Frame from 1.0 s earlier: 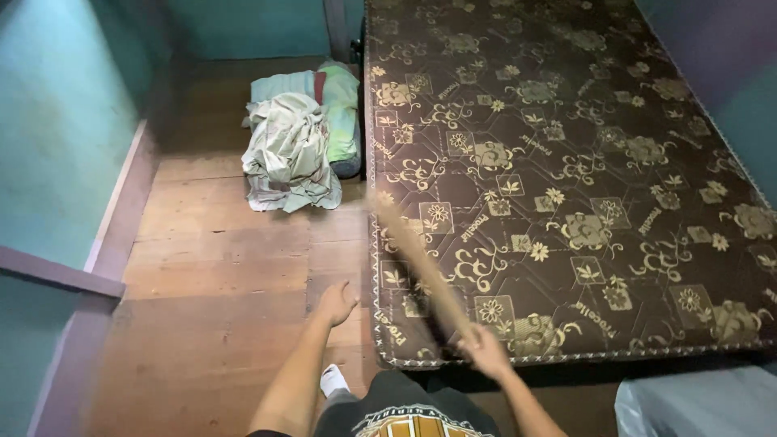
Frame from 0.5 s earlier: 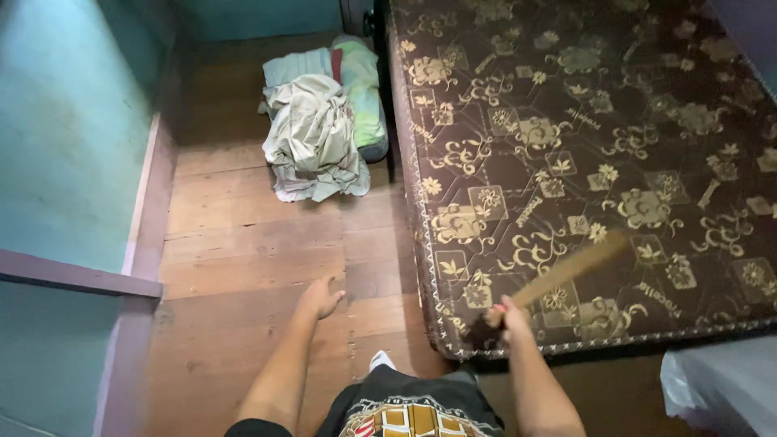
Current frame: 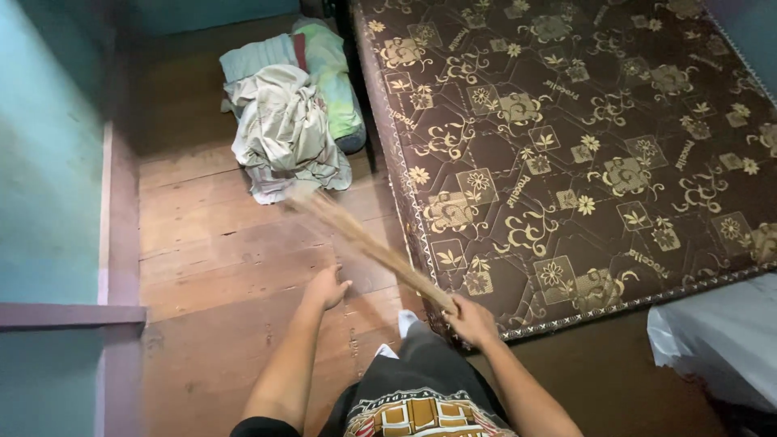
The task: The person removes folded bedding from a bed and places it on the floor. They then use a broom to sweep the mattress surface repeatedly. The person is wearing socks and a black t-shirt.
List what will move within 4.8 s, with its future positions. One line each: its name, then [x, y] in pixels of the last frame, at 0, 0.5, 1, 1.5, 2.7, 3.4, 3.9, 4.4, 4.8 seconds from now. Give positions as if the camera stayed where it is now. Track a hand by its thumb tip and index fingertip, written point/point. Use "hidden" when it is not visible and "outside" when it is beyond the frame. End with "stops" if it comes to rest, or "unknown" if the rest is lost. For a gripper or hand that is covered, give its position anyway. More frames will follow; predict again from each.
stick broom: [373, 250] [558, 190] [385, 179] [517, 144] [478, 36] outside [510, 39] outside outside
left hand: [349, 282]/[341, 267] [345, 222]/[336, 211] [362, 176]/[353, 173] [357, 136]/[352, 133] [331, 48]/[323, 53] [363, 29]/[357, 32] [338, 4]/[334, 10] outside/[340, 2] outside/[332, 4]
right hand: [441, 318]/[445, 302] [513, 218]/[511, 230] [442, 237]/[441, 227] [473, 175]/[479, 185] [434, 58]/[443, 76] [441, 28]/[449, 32] [462, 46]/[458, 54] outside outside

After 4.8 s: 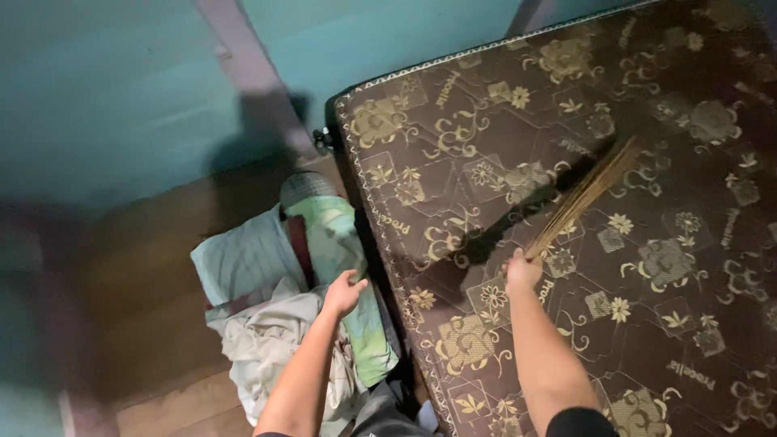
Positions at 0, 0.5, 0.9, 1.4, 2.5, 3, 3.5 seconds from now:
stick broom: [574, 206] [381, 214] [467, 240] [519, 371] outside outside outside
left hand: [368, 280]/[357, 272] [366, 292]/[354, 284] [353, 333]/[341, 322] outside/[360, 424] outside outside outside
right hand: [513, 248]/[517, 254] [418, 292]/[425, 277] [441, 299]/[445, 298] outside outside outside outside

